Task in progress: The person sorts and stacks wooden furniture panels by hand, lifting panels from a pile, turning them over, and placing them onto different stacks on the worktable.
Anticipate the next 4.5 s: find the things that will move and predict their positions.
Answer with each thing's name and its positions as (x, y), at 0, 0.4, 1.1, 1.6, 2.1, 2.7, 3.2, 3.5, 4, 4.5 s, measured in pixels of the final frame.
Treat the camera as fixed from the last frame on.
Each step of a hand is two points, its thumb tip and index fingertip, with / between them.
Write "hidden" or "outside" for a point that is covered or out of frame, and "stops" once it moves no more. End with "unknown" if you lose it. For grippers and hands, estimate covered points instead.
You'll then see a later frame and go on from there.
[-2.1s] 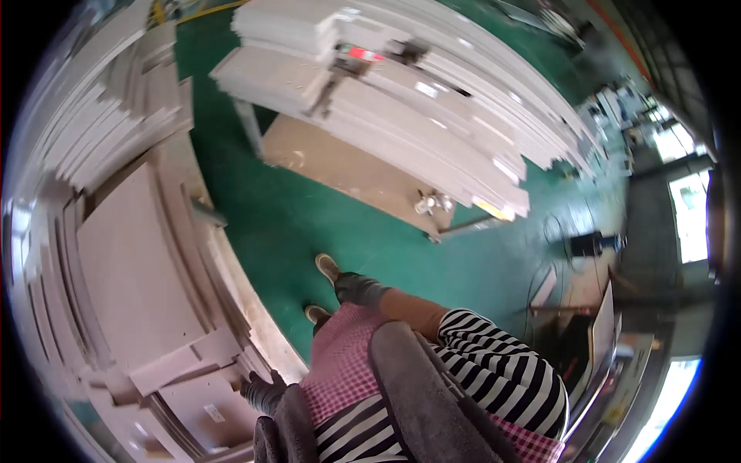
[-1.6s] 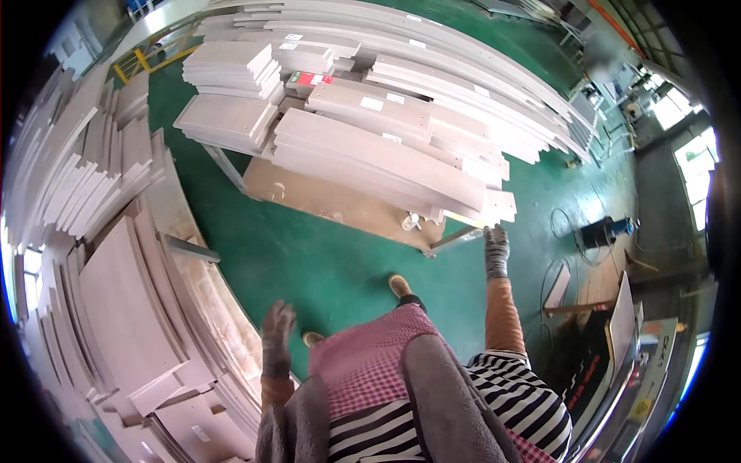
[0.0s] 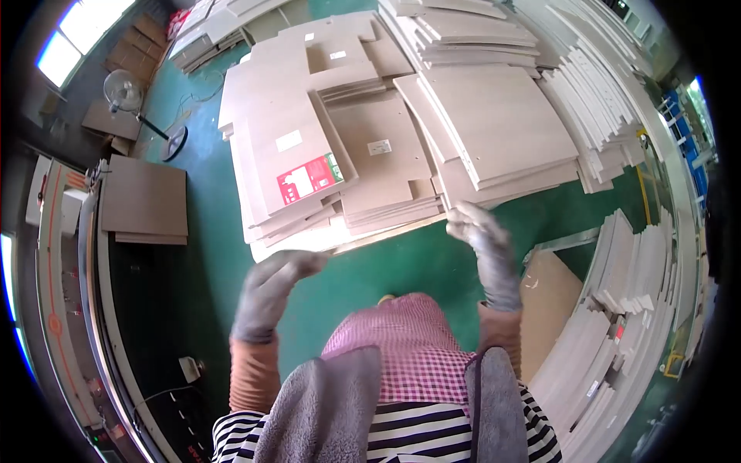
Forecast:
notched wooden panel with white label: (376, 150) (376, 150) (384, 163) (397, 202) (384, 163) (375, 157) stops
rectangular wooden panel with drilled holes: (563, 120) (563, 120) (563, 120) (563, 120) (563, 120) (563, 120) (563, 120) (563, 120) (550, 123) (555, 150)
left hand: (289, 283)/(305, 267) (344, 213)/(336, 208) (348, 221)/(348, 221) (360, 272)/(360, 269) (354, 241)/(359, 236) (403, 235)/(407, 240) (507, 218)/(506, 225) (566, 150)/(561, 153) (547, 101)/(542, 96) (556, 121)/(553, 118)
right hand: (479, 236)/(470, 219) (413, 191)/(425, 172) (396, 211)/(414, 194) (408, 256)/(418, 239) (423, 215)/(421, 215) (535, 250)/(528, 248) (584, 196)/(579, 195) (576, 171)/(571, 172) (566, 166)/(561, 174) (558, 189)/(561, 185)

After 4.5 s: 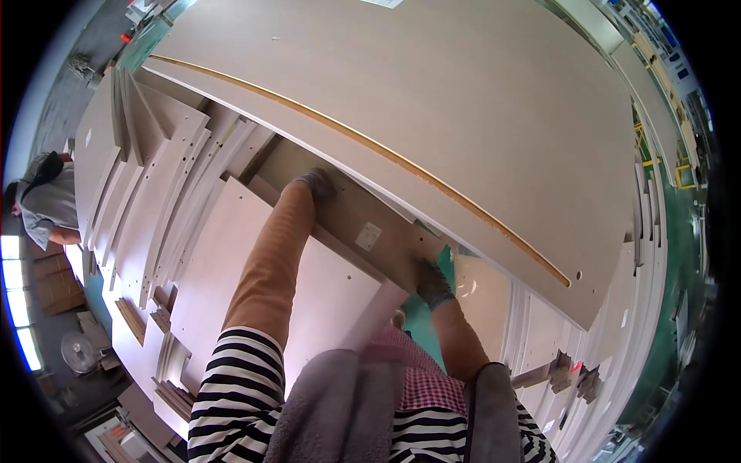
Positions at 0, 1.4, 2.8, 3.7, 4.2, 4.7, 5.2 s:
rectangular wooden panel with drilled holes: (365, 235) (422, 454) outside outside outside (201, 457) (200, 456)
small plain wooden panel: hidden hidden (184, 409) (175, 361) (125, 291) (144, 282) (143, 289)
left hand: (340, 186)/(337, 175) (413, 411)/(437, 412) outside/(196, 458) outside outside outside outside
right hand: (406, 271)/(410, 254) outside/(485, 460) outside/(217, 449) (177, 391)/(176, 378) (120, 306)/(125, 300) (139, 290)/(145, 283) (140, 302)/(146, 294)

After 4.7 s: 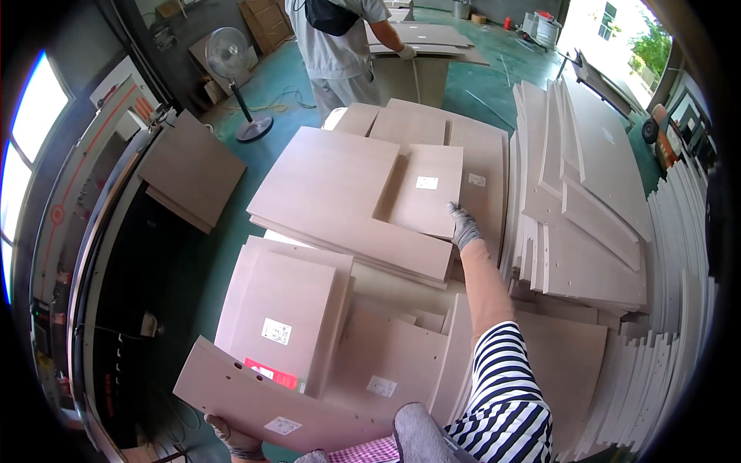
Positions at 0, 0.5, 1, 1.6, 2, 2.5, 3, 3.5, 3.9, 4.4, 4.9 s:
rectangular wooden panel with drilled holes: (284, 411) (287, 409) (278, 417) (237, 428) (351, 408) (488, 438) (521, 409) stops
small plain wooden panel: (426, 189) (423, 191) (443, 191) (479, 382) (509, 398) (500, 400) (490, 401) stops
wooden panel with red sticker: (279, 326) (279, 326) (279, 326) (279, 326) (279, 326) (279, 326) (279, 326) (279, 326) (288, 338) (280, 365) (363, 405)
left hand: (206, 418)/(222, 385) (209, 418)/(223, 384) (200, 420)/(216, 386) (165, 436)/(174, 405) (277, 410)/(301, 394) (466, 429)/(470, 405) (295, 432)/(294, 425) (309, 421)/(304, 408) (282, 418)/(286, 413) (272, 421)/(283, 423) (319, 462)/(327, 450)
right hand: (448, 203)/(447, 204) (439, 208)/(443, 213) (482, 228)/(471, 225) (500, 430)/(500, 413) (518, 439)/(520, 431) (512, 462)/(517, 441) (544, 429)/(551, 424) (380, 457)/(380, 449) (376, 441)/(366, 441) (377, 452)/(376, 439) (407, 454)/(399, 438)

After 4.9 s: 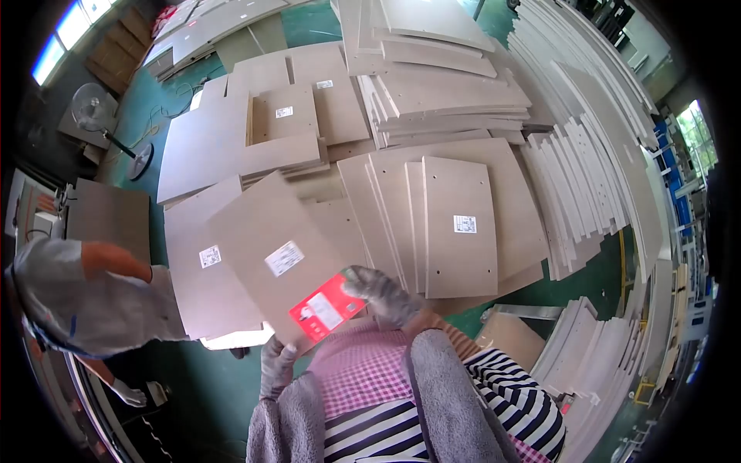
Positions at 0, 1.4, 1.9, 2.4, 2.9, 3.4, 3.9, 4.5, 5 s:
notched wooden panel with white label: (340, 228) (310, 290) (317, 293) (317, 278) (279, 334) hidden hidden hidden hidden
wooden panel with red sticker: (287, 260) (458, 228) stops
large plain wooden panel: (208, 257) (208, 257) (208, 257) (149, 295) (187, 273) (316, 273) (295, 277) (185, 323) (185, 323)
stack of notched drilled panels: hidden hidden hidden (214, 269) (214, 269) (214, 269) (214, 269) (214, 269) (224, 285)
left hand: (292, 347)/(298, 337) (277, 351)/(285, 348) (245, 358)/(249, 357) (169, 311)/(171, 300) (189, 312)/(177, 294) (198, 314)/(182, 298) (199, 313)/(182, 291) (191, 310)/(176, 289) (201, 330)/(184, 303)
right hand: (349, 285)/(341, 282) (355, 332)/(355, 340) (338, 335)/(346, 322) (342, 320)/(356, 321) (242, 264)/(261, 256) (380, 289)/(391, 279) (375, 287)/(392, 277) (285, 268)/(303, 257) (246, 303)/(264, 291)

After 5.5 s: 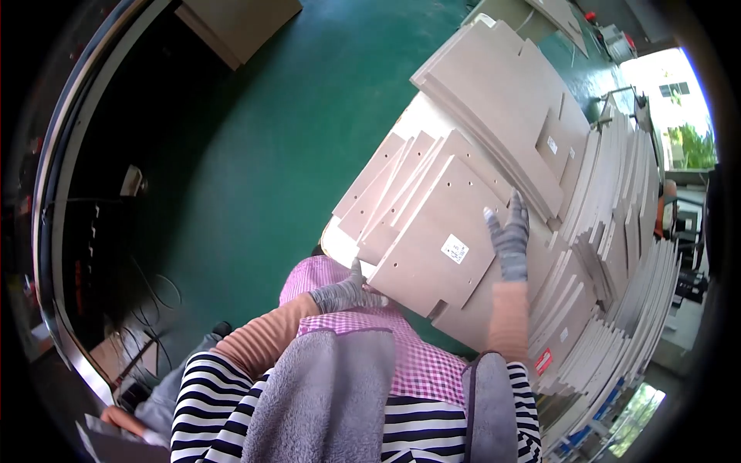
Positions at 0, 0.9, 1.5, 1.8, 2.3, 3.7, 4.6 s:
stack of notched drilled panels: (442, 241) (448, 235) (445, 238) (440, 237) (443, 235) (420, 220) (381, 197)
left hand: (383, 298)/(370, 267) (409, 262)/(407, 252) (398, 263)/(393, 250) (378, 267)/(376, 242) (379, 272)/(370, 245) (408, 200)/(401, 193) (368, 167)/(365, 171)
right hand: (486, 214)/(516, 190) (458, 153)/(457, 151) (479, 143)/(462, 149) (488, 131)/(475, 130) (474, 134)/(467, 136) (436, 259)/(475, 263) (380, 263)/(396, 268)

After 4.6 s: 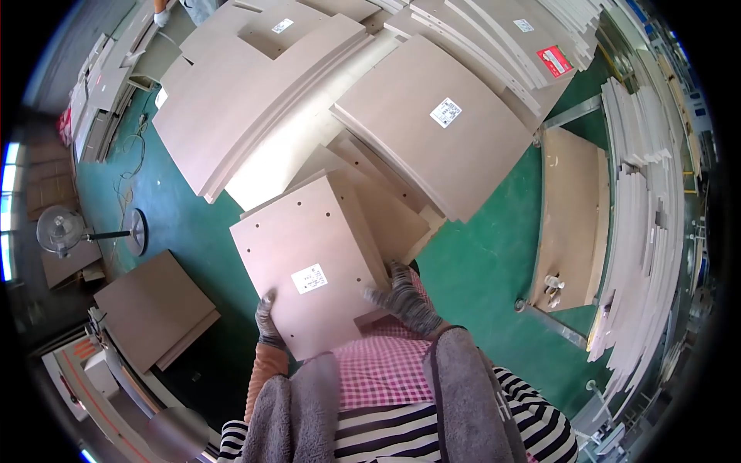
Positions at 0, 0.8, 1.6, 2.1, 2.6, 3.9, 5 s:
stack of notched drilled panels: (307, 269) (227, 316) (437, 119) (445, 107) (420, 111) (421, 94) (424, 86)
left hand: (269, 296)/(281, 283) (224, 377)/(228, 343) (359, 128)/(387, 134) (377, 157)/(375, 146) (377, 140)/(387, 139) (353, 144)/(376, 151) (273, 210)/(261, 199)
right hand: (364, 293)/(384, 260) (326, 329)/(328, 273) (512, 117)/(495, 112) (513, 91)/(500, 85) (493, 94)/(481, 82) (489, 104)/(487, 99) (499, 225)/(493, 229)

